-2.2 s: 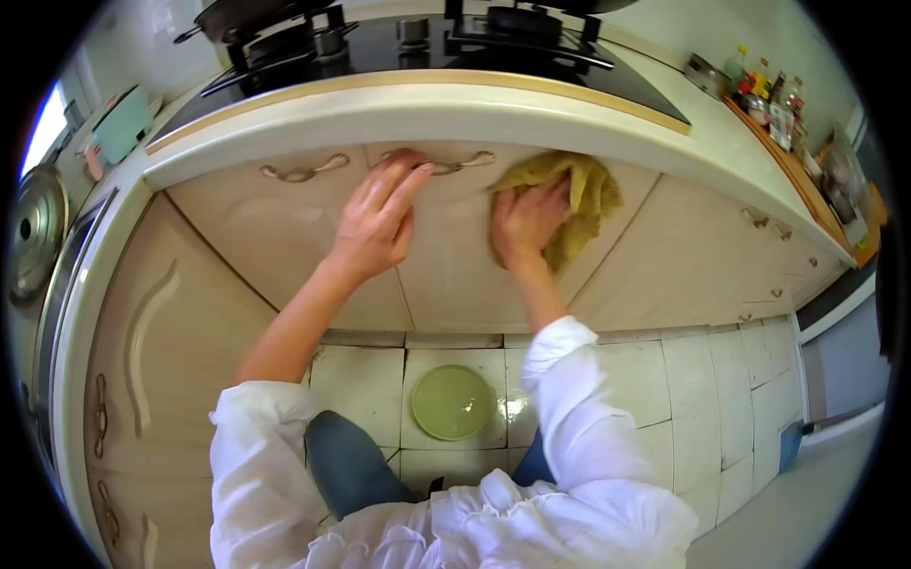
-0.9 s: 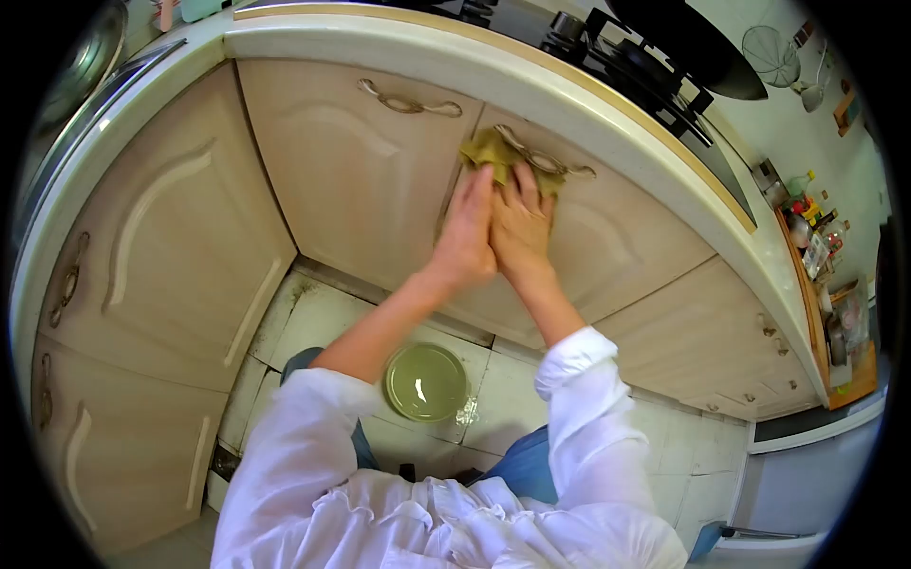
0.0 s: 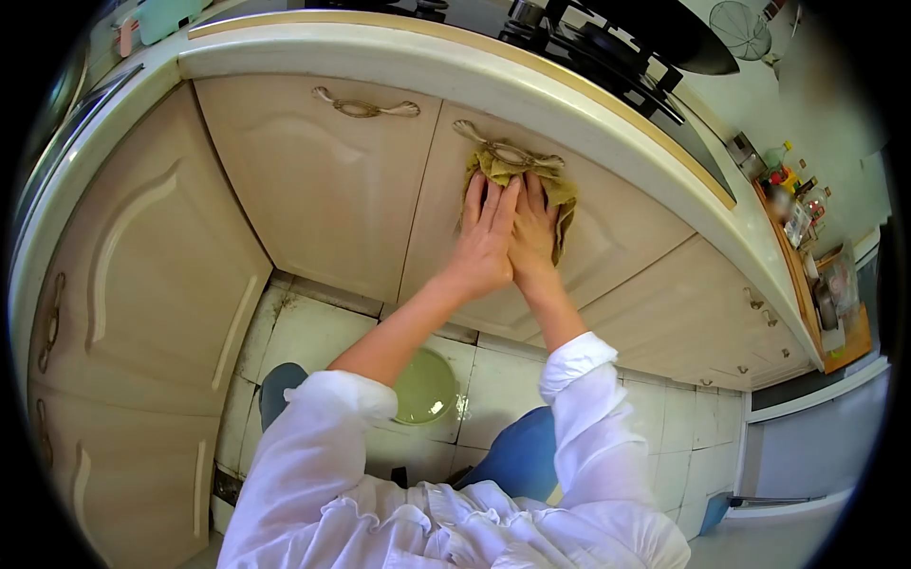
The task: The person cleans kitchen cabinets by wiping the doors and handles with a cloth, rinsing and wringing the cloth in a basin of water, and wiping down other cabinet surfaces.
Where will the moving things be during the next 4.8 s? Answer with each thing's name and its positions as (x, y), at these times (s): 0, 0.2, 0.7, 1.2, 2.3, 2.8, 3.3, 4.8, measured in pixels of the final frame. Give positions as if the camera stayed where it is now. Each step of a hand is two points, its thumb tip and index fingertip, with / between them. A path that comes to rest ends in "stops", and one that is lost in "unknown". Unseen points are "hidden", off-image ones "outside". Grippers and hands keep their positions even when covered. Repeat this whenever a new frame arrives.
yellow-green cloth: (521, 182) (517, 178) (560, 174) (482, 189) (451, 204) (445, 243) (504, 215) (591, 259)
left hand: (498, 240)/(508, 181) (487, 235)/(509, 187) (534, 259)/(579, 234) (456, 249)/(465, 202) (468, 289)/(452, 233) (476, 311)/(457, 258) (514, 289)/(500, 228) (555, 309)/(592, 277)
right hand: (483, 214)/(488, 171) (472, 212)/(482, 171) (531, 197)/(550, 156) (490, 154)/(496, 110) (444, 257)/(433, 232) (450, 275)/(442, 251) (510, 256)/(506, 229) (571, 284)/(588, 260)

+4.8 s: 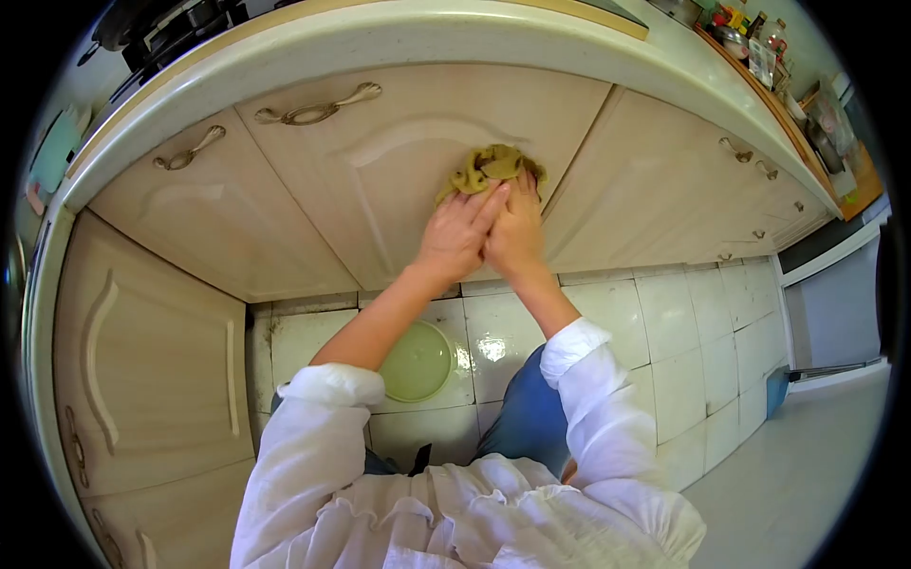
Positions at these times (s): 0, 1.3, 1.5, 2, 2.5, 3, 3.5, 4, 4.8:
yellow-green cloth: (492, 171) (475, 167) (485, 178) (356, 176) (370, 181) (383, 175) (410, 165) (484, 206) (389, 200)
left hand: (482, 242)/(501, 190) (489, 234)/(495, 185) (492, 238)/(507, 190) (422, 226)/(379, 184) (433, 226)/(370, 181) (442, 235)/(394, 183) (467, 211)/(431, 159) (494, 254)/(503, 207) (406, 229)/(387, 201)
right hand: (478, 209)/(485, 174) (480, 207)/(481, 177) (489, 207)/(489, 177) (390, 205)/(376, 180) (387, 196)/(375, 173) (390, 198)/(379, 173) (445, 182)/(432, 155) (496, 219)/(499, 202) (398, 232)/(388, 204)

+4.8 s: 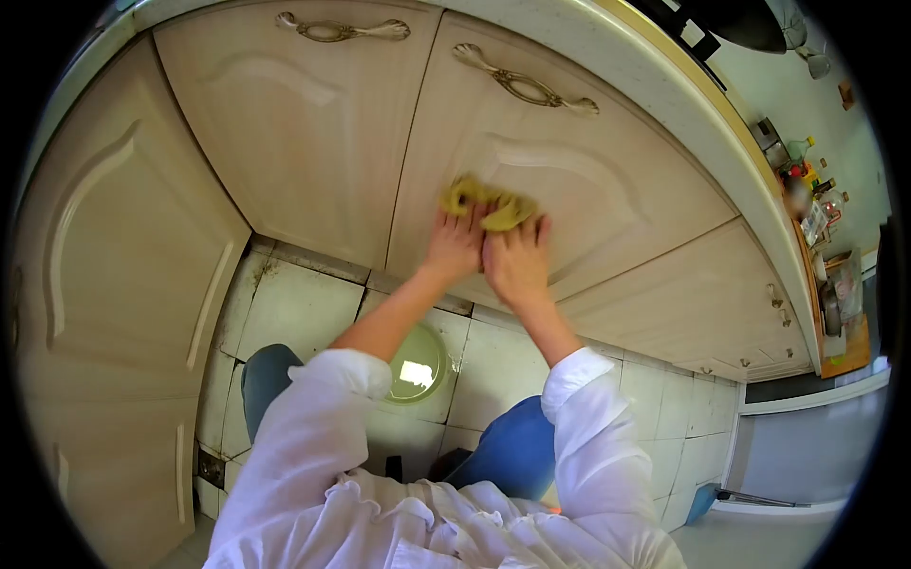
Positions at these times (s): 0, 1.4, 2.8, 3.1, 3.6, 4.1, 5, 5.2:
yellow-green cloth: (488, 205) (505, 169) (424, 248) (414, 278) (390, 271) (443, 291) (436, 291) (424, 286)
left hand: (485, 240)/(480, 204) (484, 224)/(493, 180) (446, 249)/(432, 237) (417, 268)/(420, 264) (396, 256)/(402, 244) (413, 268)/(418, 261) (426, 279)/(426, 277) (425, 280)/(424, 277)
right hand: (489, 243)/(494, 211) (494, 226)/(501, 185) (469, 307)/(472, 268) (492, 333)/(481, 310) (488, 323)/(483, 301) (452, 296)/(449, 290) (445, 292)/(441, 296) (440, 289)/(436, 295)

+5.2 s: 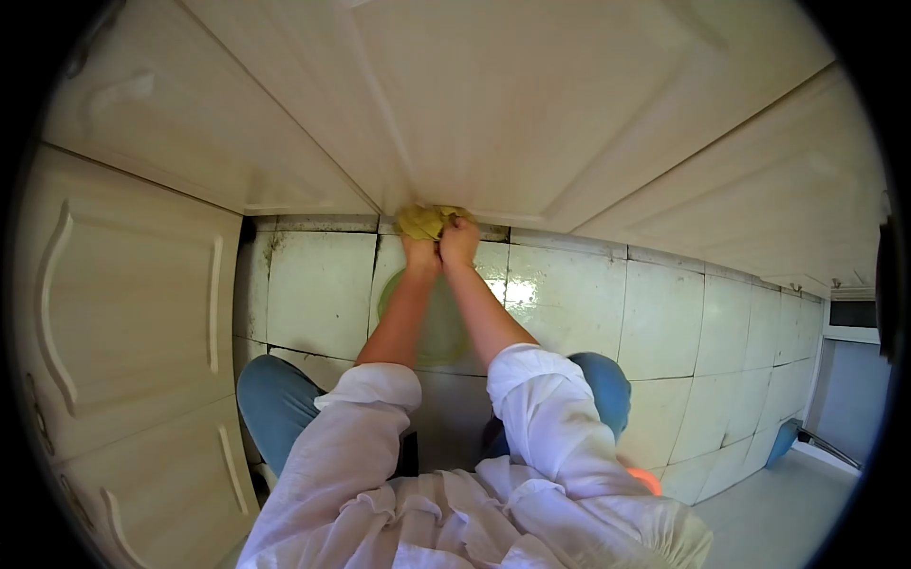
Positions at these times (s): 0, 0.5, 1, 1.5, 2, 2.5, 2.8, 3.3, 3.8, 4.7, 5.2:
yellow-green cloth: (430, 220) (447, 222) (474, 225) (425, 220) (426, 219) (431, 218) (424, 217) (477, 224) (544, 219) (628, 52) (485, 261)
left hand: (430, 212)/(430, 209) (447, 214)/(446, 210) (465, 217)/(463, 211) (421, 215)/(420, 212) (418, 210)/(420, 207) (421, 213)/(419, 208) (412, 213)/(411, 207) (463, 218)/(464, 217) (518, 212)/(525, 212) (568, 15)/(624, 23) (430, 227)/(439, 221)
right hand: (450, 219)/(447, 228) (466, 226)/(462, 228) (479, 227)/(478, 227) (437, 222)/(436, 223) (442, 219)/(439, 223) (448, 218)/(444, 221) (439, 218)/(437, 220) (486, 224)/(482, 228) (548, 222)/(545, 226) (657, 24)/(657, 61) (544, 267)/(546, 265)

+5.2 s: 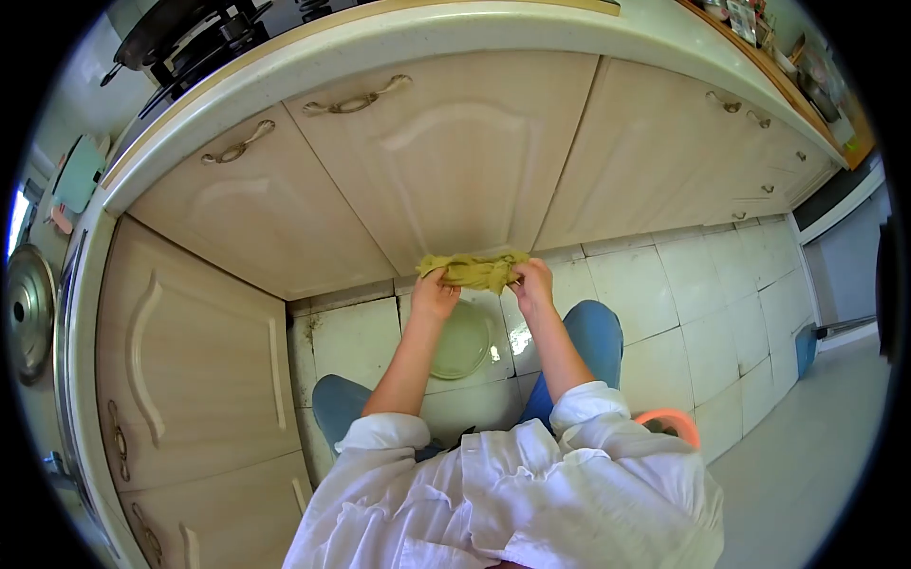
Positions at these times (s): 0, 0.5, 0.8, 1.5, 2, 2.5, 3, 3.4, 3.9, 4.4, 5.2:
yellow-green cloth: (475, 270) (456, 123) (462, 216) (557, 159) (561, 118) (536, 171) (549, 195) (522, 259) (579, 143) (632, 132) (714, 156)
beige cabinet door with metal handle: (633, 154) (633, 154) (633, 154) (633, 154) (633, 154) (633, 154) (633, 154) (633, 154) (633, 154) (633, 154) (663, 214)
left hand: (439, 260)/(442, 257) (444, 172)/(435, 141) (449, 229)/(447, 209) (550, 181)/(538, 135) (546, 144)/(555, 111) (525, 207)/(541, 184) (533, 194)/(555, 174) (514, 266)/(527, 252) (573, 185)/(571, 153) (616, 141)/(626, 101) (700, 151)/(716, 115)
right hand: (509, 261)/(510, 260) (459, 156)/(466, 117) (453, 213)/(453, 182) (585, 188)/(588, 178) (557, 111)/(587, 86) (540, 183)/(565, 165) (537, 171)/(556, 155) (524, 247)/(534, 243) (611, 182)/(608, 168) (680, 123)/(692, 110) (738, 171)/(756, 153)

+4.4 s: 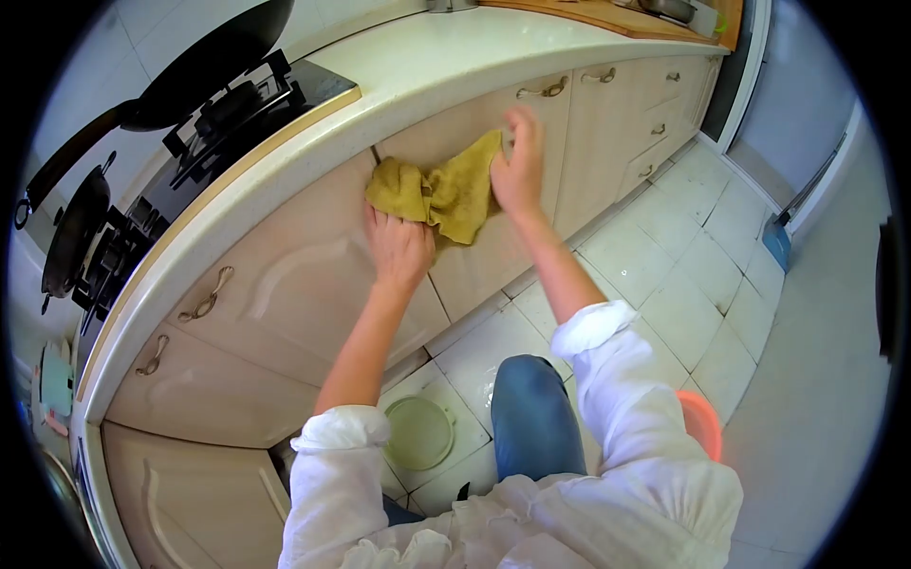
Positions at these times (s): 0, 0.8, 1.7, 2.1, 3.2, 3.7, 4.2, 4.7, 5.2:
yellow-green cloth: (438, 192) (516, 169) (594, 269) (536, 273) (444, 204) (434, 195) (429, 192) (442, 198) (420, 185)
beige cabinet door with metal handle: (484, 228) (535, 239) (465, 262) (450, 304) (494, 310) (486, 305) (493, 295) stops
left hand: (429, 209)/(413, 167) (503, 172)/(490, 126) (567, 181)/(553, 169) (498, 228)/(479, 201) (405, 210)/(391, 181) (389, 218)/(386, 223) (384, 241)/(372, 219) (404, 257)/(394, 214) (378, 222)/(370, 173)
right hand: (487, 146)/(491, 125) (571, 155)/(580, 122) (693, 216)/(664, 196) (580, 212)/(555, 209) (442, 173)/(428, 152) (453, 175)/(445, 163) (456, 172)/(451, 162) (485, 176)/(479, 170) (463, 165)/(464, 164)

